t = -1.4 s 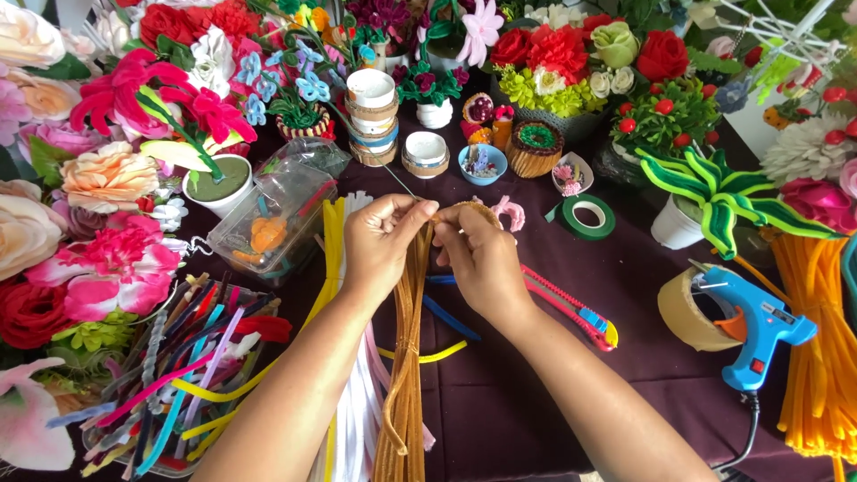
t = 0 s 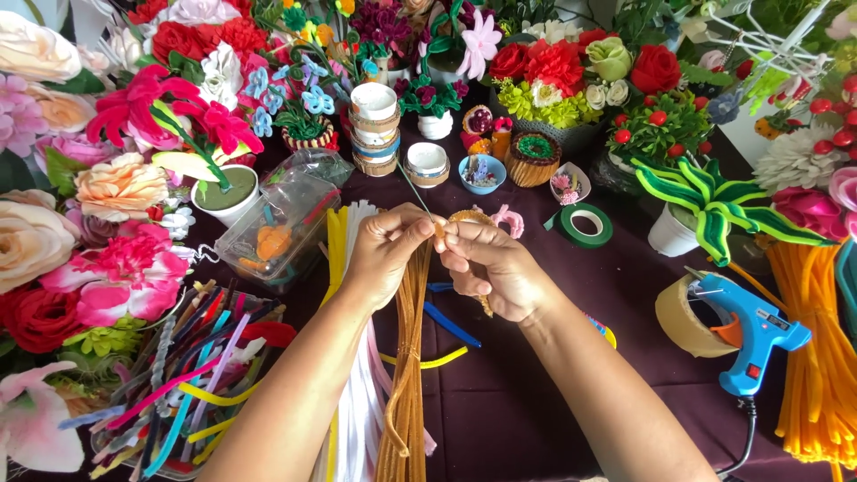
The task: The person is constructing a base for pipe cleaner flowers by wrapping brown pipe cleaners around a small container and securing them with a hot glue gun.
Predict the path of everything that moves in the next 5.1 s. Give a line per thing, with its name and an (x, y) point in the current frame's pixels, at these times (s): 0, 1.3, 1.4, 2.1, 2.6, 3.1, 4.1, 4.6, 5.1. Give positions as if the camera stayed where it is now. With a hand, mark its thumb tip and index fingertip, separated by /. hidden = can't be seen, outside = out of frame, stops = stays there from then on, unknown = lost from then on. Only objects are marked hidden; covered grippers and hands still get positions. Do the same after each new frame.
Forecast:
twisted brown pipe cleaner: (439, 232) (266, 83) (264, 80) outside (432, 246) (481, 305) (448, 276) (451, 285) (463, 288)
thin green floral wire: (423, 205) (418, 226) (418, 228) hidden hidden (438, 287) stops
left hand: (434, 220)/(440, 226) (316, 139)/(374, 95) (337, 115)/(368, 127) (274, 51)/(328, 66) (408, 236)/(421, 237) (415, 289)/(424, 286) (290, 338)/(304, 321) (292, 356)/(299, 345) (286, 322)/(295, 314)
right hand: (449, 239)/(439, 243) (456, 245)/(445, 223) (444, 258)/(446, 254) (446, 267)/(438, 248) (501, 231)/(494, 198) (532, 273)/(532, 268) (603, 208)/(601, 210) (600, 216)/(595, 216) (632, 255)/(625, 247)

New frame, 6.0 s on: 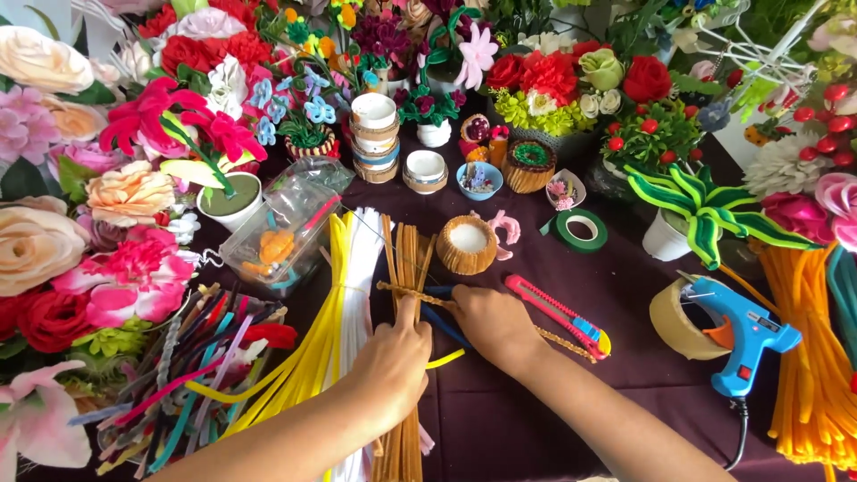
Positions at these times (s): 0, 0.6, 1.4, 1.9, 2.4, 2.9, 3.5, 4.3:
twisted brown pipe cleaner: (471, 315) (511, 296) (568, 270) stops
small pot wrapped in brown pipe cleaners: (466, 244) (466, 244) (463, 211) (422, 200) (426, 206) (428, 207) (416, 202) (414, 201)
blue hot glue gun: (743, 325) (743, 325) (743, 325) (743, 325) (743, 325) (762, 325) (548, 212) (502, 265)
blue-handled pliers: (439, 308) (439, 308) (439, 308) (524, 257) (533, 248) stops
bundle of brown pipe cleaners: (403, 351) (377, 333) (386, 329) stops
bundle of white pipe cleaners: (358, 328) (349, 326) (347, 238) stops
bundle of yellow pipe cleaners: (311, 351) (317, 325) (326, 253) stops
left hand: (417, 378)/(416, 350) (408, 331)/(383, 324) (482, 229)/(452, 190) (430, 197)/(414, 186) (424, 207)/(409, 187) (427, 213)/(415, 190) (417, 208)/(412, 194) (421, 205)/(419, 186)
right hand: (447, 303)/(467, 312) (486, 294)/(494, 271) (460, 320)/(461, 283) (559, 281)/(557, 275) (764, 341)/(795, 365) (767, 351)/(750, 380) (545, 240)/(531, 223) (499, 293)/(512, 245)

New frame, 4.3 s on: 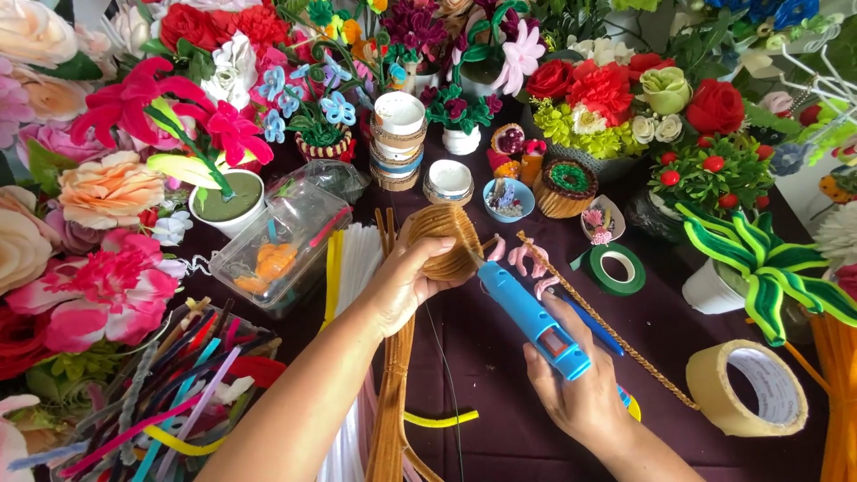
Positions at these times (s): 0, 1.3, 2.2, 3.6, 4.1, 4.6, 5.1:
left hand: (449, 243)/(447, 216) (442, 237)/(439, 209) (445, 238)/(442, 213) (434, 227)/(450, 218) (431, 224)/(457, 224) (424, 221)/(453, 219) (418, 216)/(450, 219)

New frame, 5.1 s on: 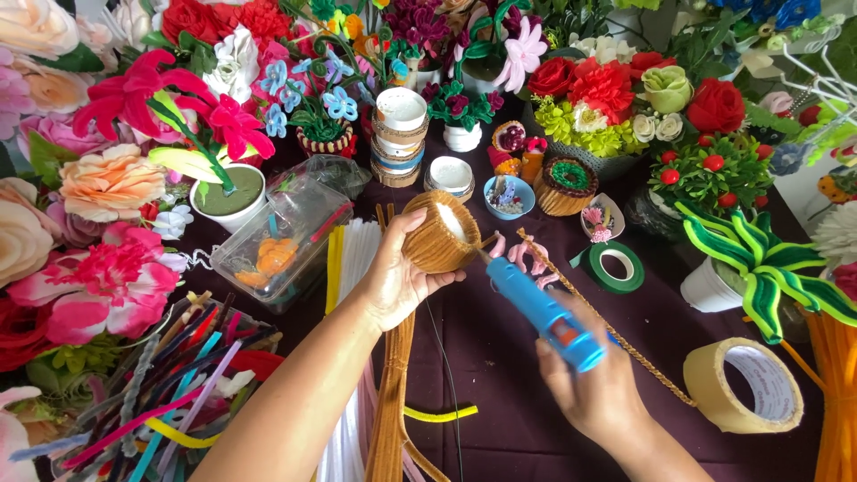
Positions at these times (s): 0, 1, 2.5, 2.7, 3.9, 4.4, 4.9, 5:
twisted brown pipe cleaner: (616, 333) (616, 333) (510, 313) (520, 325) (501, 361) (488, 369) (502, 355) (512, 342)
small pot wrapped in brown pipe cleaners: (439, 233) (439, 236) (439, 254) (442, 263) (436, 262) (446, 262) (452, 262) (449, 246)
blue hot glue gun: (550, 317) (780, 384) (786, 391) stops
left hand: (419, 212)/(451, 216) (412, 214)/(447, 221) (398, 219)/(459, 219) (401, 228)/(459, 227) (392, 233)/(444, 226) (407, 227)/(462, 227) (418, 231)/(467, 226) (418, 227)/(462, 221)
right hand: (542, 349)/(558, 299) (788, 388)/(803, 432) (504, 230)/(505, 209) (489, 224)/(482, 206) (486, 223)/(480, 223) (498, 218)/(480, 209) (510, 214)/(505, 223) (557, 198)/(551, 201)

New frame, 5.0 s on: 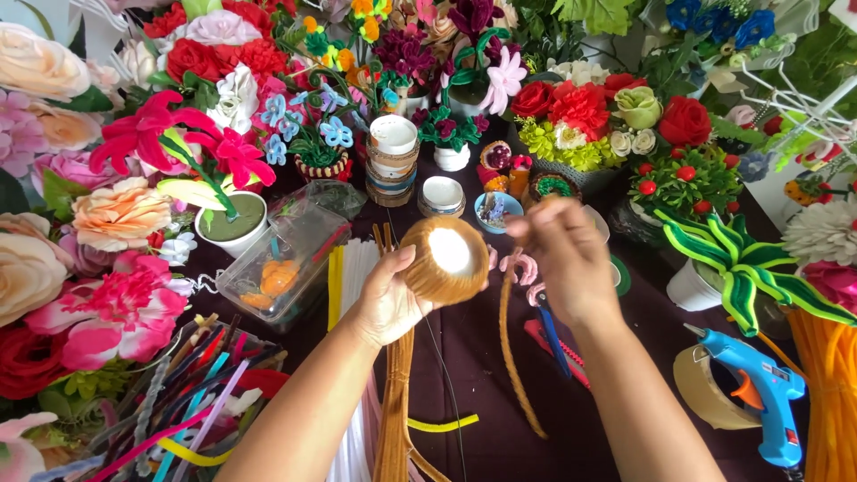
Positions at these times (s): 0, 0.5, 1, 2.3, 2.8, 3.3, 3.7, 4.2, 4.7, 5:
twisted brown pipe cleaner: (506, 345) (536, 349) (541, 408) (443, 269) (444, 270) (441, 273) (439, 274) (440, 277) (445, 272) (447, 266)
small pot wrapped in brown pipe cleaners: (445, 260) (435, 246) (435, 245) (422, 246) (420, 251) (422, 255) (423, 257) (424, 260) (431, 254) (436, 253)
left hand: (415, 243)/(455, 236) (427, 248)/(420, 208) (427, 247)/(422, 207) (410, 248)/(406, 210) (403, 245)/(428, 219) (397, 247)/(433, 233) (400, 245)/(439, 237) (395, 243)/(440, 241) (398, 231)/(424, 224) (428, 254)/(430, 218)
right hand: (541, 211)/(537, 214) (490, 267)/(484, 262) (474, 264)/(464, 260) (467, 287)/(461, 276) (472, 281)/(463, 284) (473, 284)/(453, 281) (473, 288)/(452, 282) (474, 296)/(453, 286) (471, 292)/(459, 275) (476, 285)/(460, 278)

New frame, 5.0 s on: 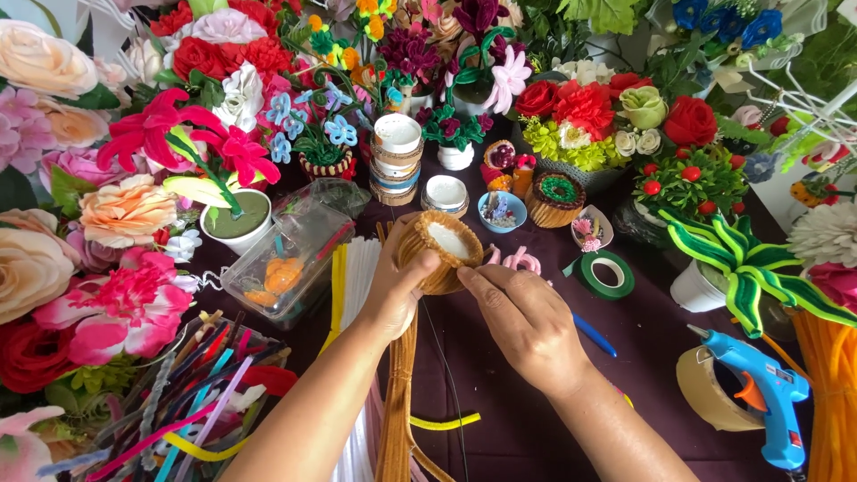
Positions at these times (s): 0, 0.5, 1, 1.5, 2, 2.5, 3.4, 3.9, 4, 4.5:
twisted brown pipe cleaner: (453, 265) (457, 259) (477, 247) (519, 280) (577, 369) (482, 168) (487, 142) (504, 129) (507, 130) (502, 123)
small pot wrapped in brown pipe cleaners: (441, 252) (446, 244) (451, 251) (456, 252) (474, 272) (484, 292) (476, 277) (477, 277) (477, 277) (468, 272)
blue hot glue gun: (765, 380) (765, 380) (765, 380) (765, 380) (765, 380) (765, 380) (750, 383) (767, 379) (777, 376) (580, 300)
left hand: (433, 253)/(434, 217) (475, 276)/(426, 204) (486, 291)/(420, 203) (483, 294)/(478, 234) (495, 310)/(492, 249) (494, 321)/(495, 256) (486, 308)/(482, 244) (489, 308)/(486, 246) (488, 307)/(486, 245) (483, 302)/(478, 242)
right hand: (481, 284)/(465, 277) (480, 275)/(468, 272) (495, 265)/(479, 260) (494, 269)/(492, 253) (503, 286)/(493, 277) (541, 250)/(540, 234) (788, 411)/(781, 420) (779, 417)/(750, 432) (753, 411)/(729, 391) (563, 329)/(550, 317)

